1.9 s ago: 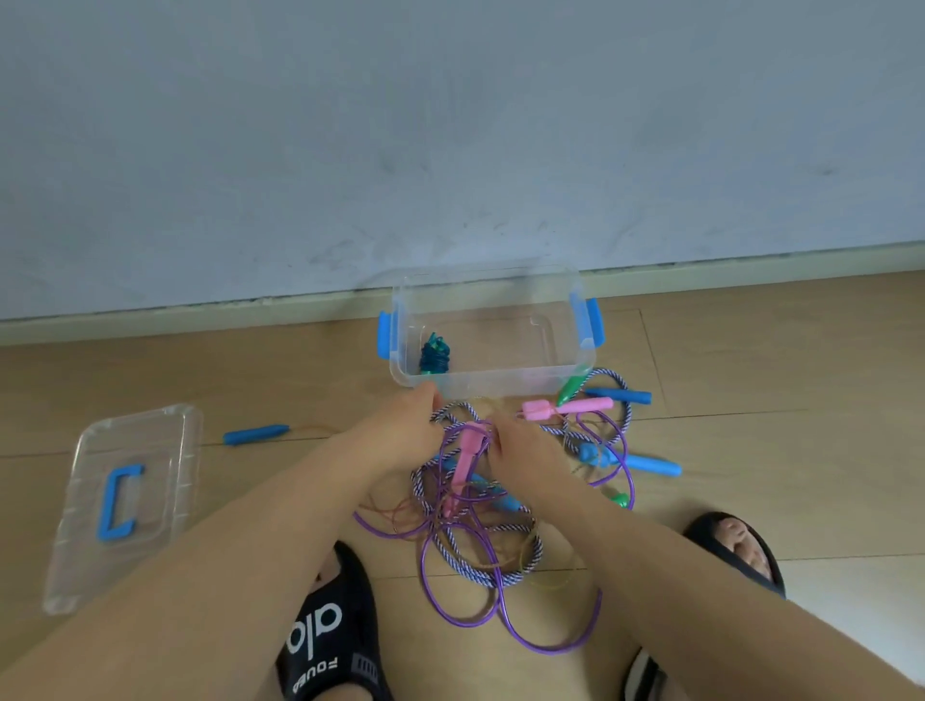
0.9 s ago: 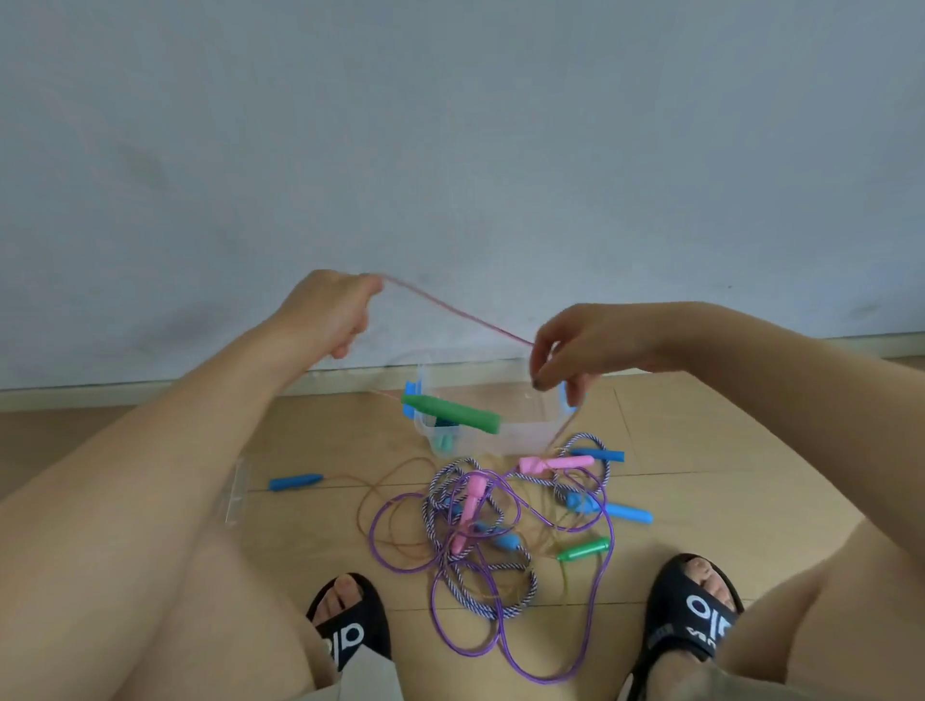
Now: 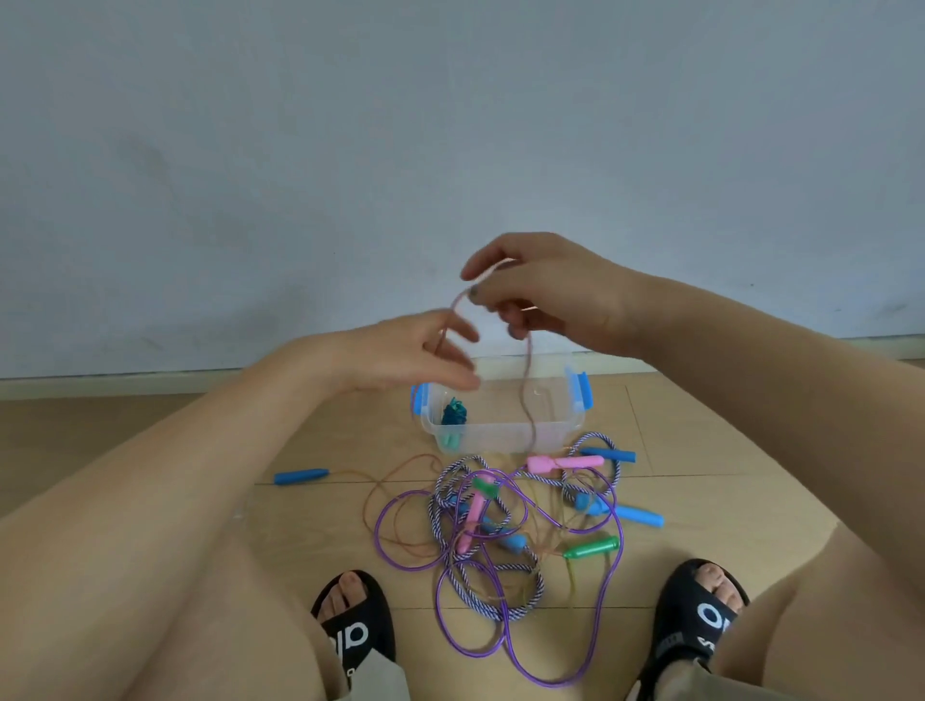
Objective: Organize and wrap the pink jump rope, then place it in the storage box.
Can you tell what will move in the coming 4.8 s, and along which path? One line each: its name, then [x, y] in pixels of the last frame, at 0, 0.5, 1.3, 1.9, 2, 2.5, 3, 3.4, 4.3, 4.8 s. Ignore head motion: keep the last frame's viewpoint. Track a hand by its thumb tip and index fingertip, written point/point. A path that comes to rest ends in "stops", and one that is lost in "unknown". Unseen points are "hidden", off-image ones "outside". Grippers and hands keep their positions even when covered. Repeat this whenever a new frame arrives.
pink jump rope with green handles: [528, 354] [561, 348] [555, 350] [489, 358] [466, 370] [418, 354] [445, 335] [457, 349] [429, 382] [484, 330]
left hand: [474, 381]/[475, 356] [445, 389]/[453, 358] [396, 362]/[379, 379] [387, 341]/[362, 361] [425, 375]/[423, 363] [467, 288]/[424, 326] [457, 314]/[418, 343] [466, 330]/[427, 349] [467, 316]/[439, 346] [424, 332]/[403, 375]
right hand: [478, 298]/[469, 288] [497, 251]/[489, 258] [501, 229]/[492, 236] [534, 184]/[538, 184] [505, 210]/[501, 209] [512, 219]/[500, 200] [566, 291]/[565, 280] [441, 295]/[469, 338] [449, 289]/[442, 329] [548, 304]/[556, 310]

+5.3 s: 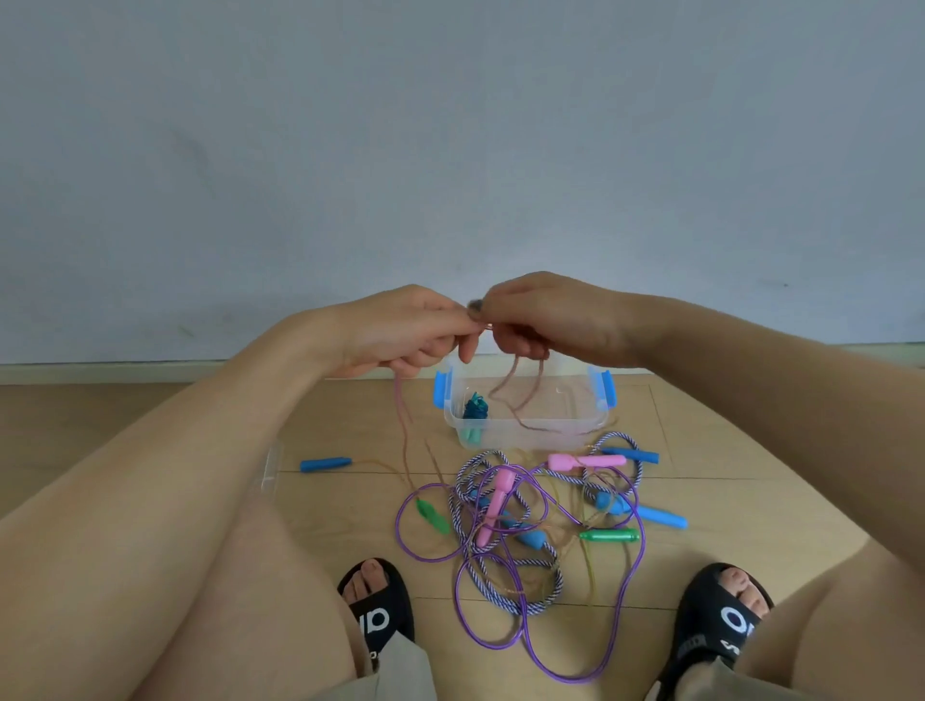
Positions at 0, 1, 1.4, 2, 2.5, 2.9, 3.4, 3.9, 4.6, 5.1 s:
pink jump rope with green handles: [499, 379] [487, 361] [486, 319] [479, 342] [462, 347] [475, 341] [474, 358] [468, 370] [468, 358] [475, 359]
left hand: [487, 322]/[464, 360] [486, 311]/[465, 357] [446, 318]/[415, 351] [474, 328]/[446, 358] [461, 330]/[435, 359] [470, 326]/[447, 358] [470, 344]/[449, 373] [484, 347]/[463, 370] [476, 347]/[454, 376] [486, 350]/[457, 388]
right hand: [468, 308]/[476, 355] [487, 331]/[489, 358] [581, 294]/[616, 289] [517, 327]/[514, 338] [589, 321]/[579, 322] [497, 323]/[513, 349] [564, 344]/[582, 364] [492, 348]/[484, 370] [520, 340]/[514, 359] [545, 344]/[533, 358]

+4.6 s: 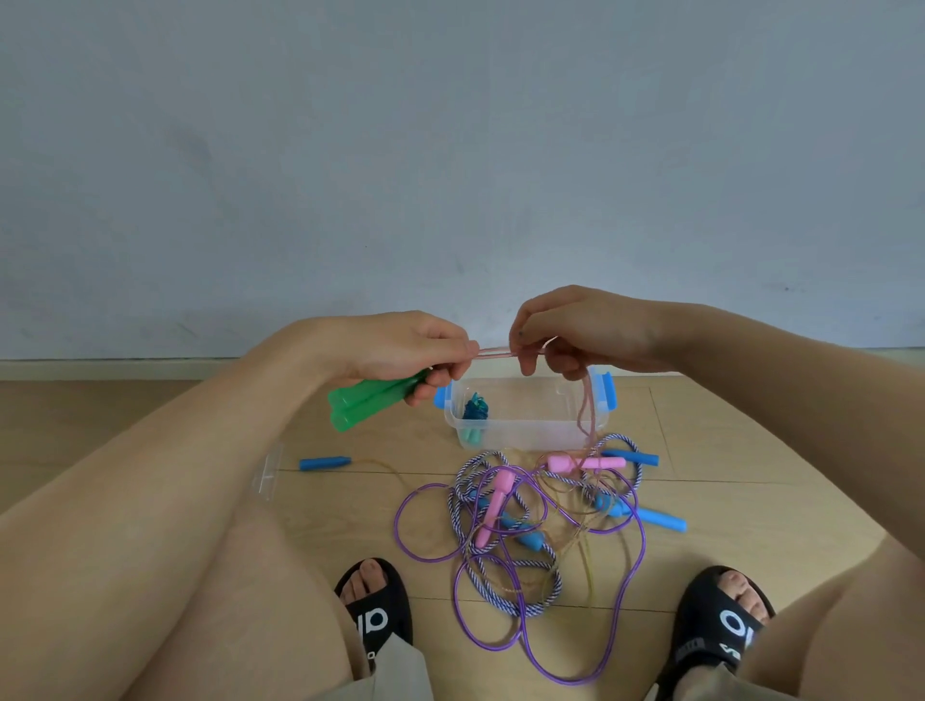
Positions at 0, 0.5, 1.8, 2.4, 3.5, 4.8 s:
pink jump rope with green handles: [470, 358] [477, 360] [488, 329] [465, 317] [480, 381] [497, 272]
left hand: [479, 347]/[456, 377] [489, 351]/[459, 388] [487, 346]/[443, 344] [469, 328]/[424, 345] [507, 387]/[446, 375] [500, 263]/[502, 268]
right hand: [523, 342]/[516, 360] [547, 345]/[535, 360] [493, 306]/[518, 335] [504, 354]/[501, 347] [481, 364]/[505, 386] [471, 317]/[505, 350]

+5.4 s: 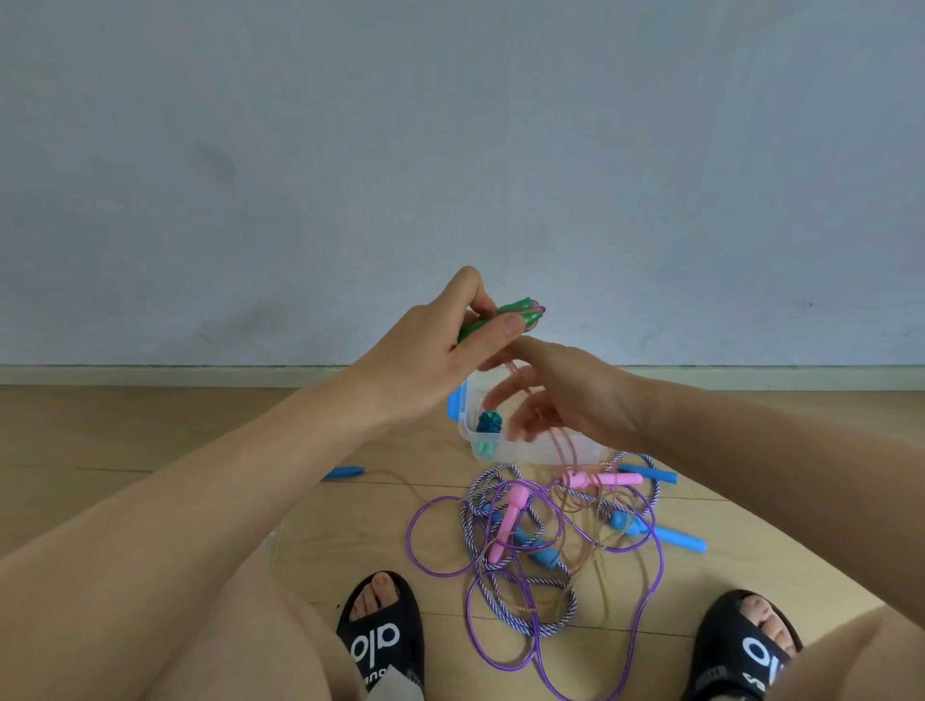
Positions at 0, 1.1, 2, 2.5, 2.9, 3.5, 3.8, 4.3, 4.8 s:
pink jump rope with green handles: [506, 318] [483, 325] [512, 364] [510, 338] [500, 336] [485, 349] [509, 373] [550, 373] [534, 346]
left hand: [515, 317]/[489, 325] [461, 335]/[468, 317] [448, 373]/[472, 348] [482, 344]/[490, 315] [483, 341]/[485, 324] [441, 349]/[440, 342] [465, 365]/[476, 338] [513, 387]/[509, 359] [494, 356]/[474, 345]
right hand: [495, 346]/[480, 379] [500, 344]/[488, 369] [512, 286]/[544, 327] [512, 325]/[528, 363] [506, 347]/[506, 402] [502, 346]/[556, 376] [498, 327]/[556, 358] [503, 311]/[563, 336] [529, 368]/[543, 368]

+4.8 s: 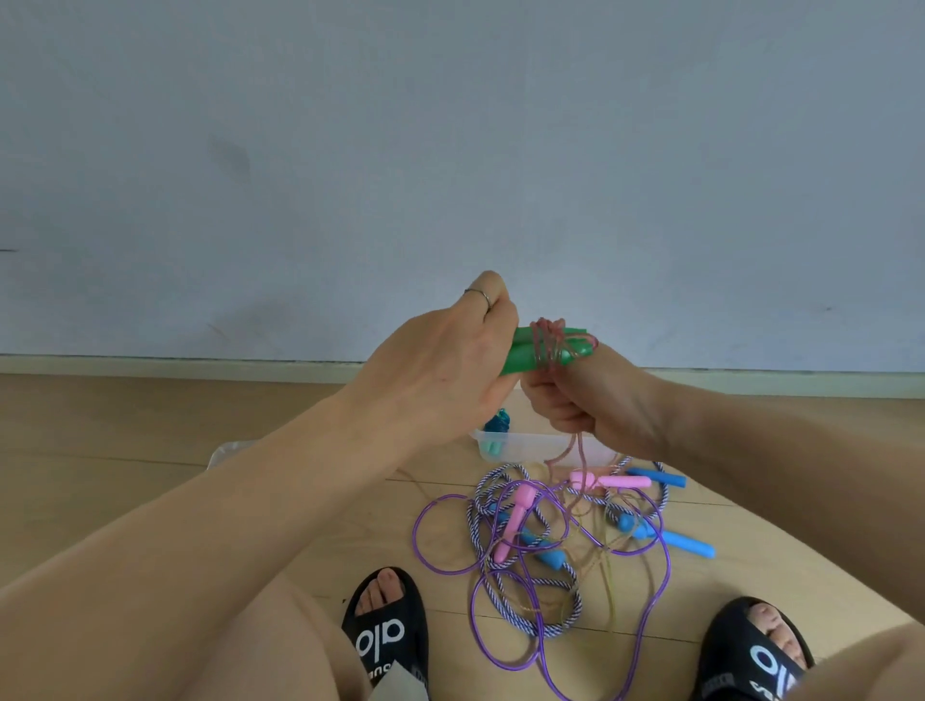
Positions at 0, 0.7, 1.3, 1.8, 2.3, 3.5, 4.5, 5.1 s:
pink jump rope with green handles: [545, 347] [498, 359] [570, 395] [501, 316] [498, 344] [541, 343] [570, 376] [552, 365]
left hand: [505, 357]/[485, 345] [449, 360]/[461, 360] [473, 411]/[502, 387] [484, 319]/[465, 313] [432, 350]/[456, 334] [480, 349]/[478, 346] [533, 377]/[525, 356] [513, 361]/[521, 336]
right hand: [539, 368]/[554, 369] [504, 348]/[549, 398] [516, 313]/[586, 337] [522, 360]/[553, 392] [464, 420]/[516, 441] [515, 367]/[545, 407] [537, 309]/[601, 337] [557, 382]/[575, 393]

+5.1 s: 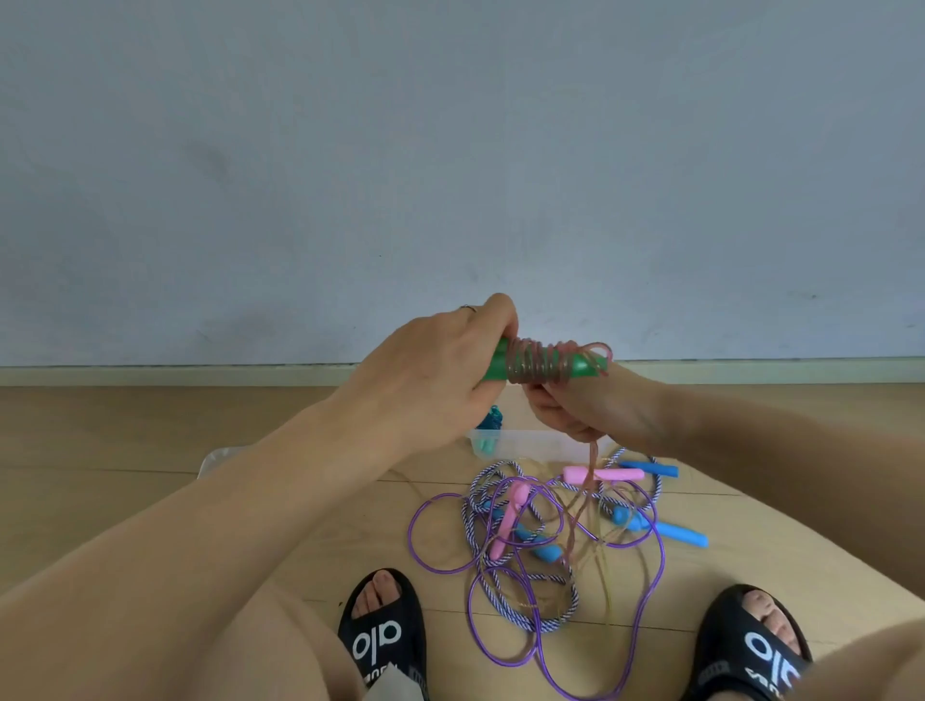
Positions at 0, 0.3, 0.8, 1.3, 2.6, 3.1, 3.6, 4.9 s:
pink jump rope with green handles: [536, 361] [481, 332] [533, 375] [551, 388] [551, 387] [563, 430] [561, 411] [556, 400]
left hand: [497, 358]/[504, 333] [414, 337]/[426, 332] [426, 398]/[466, 378] [452, 408]/[478, 384] [477, 391]/[510, 358] [524, 421]/[521, 396] [528, 422]/[514, 398] [516, 407]/[529, 363]
right hand: [543, 378]/[560, 389] [495, 372]/[534, 419] [492, 297]/[567, 323] [487, 313]/[559, 335] [501, 299]/[583, 325] [496, 310]/[579, 317] [494, 326]/[563, 350] [514, 349]/[570, 377]

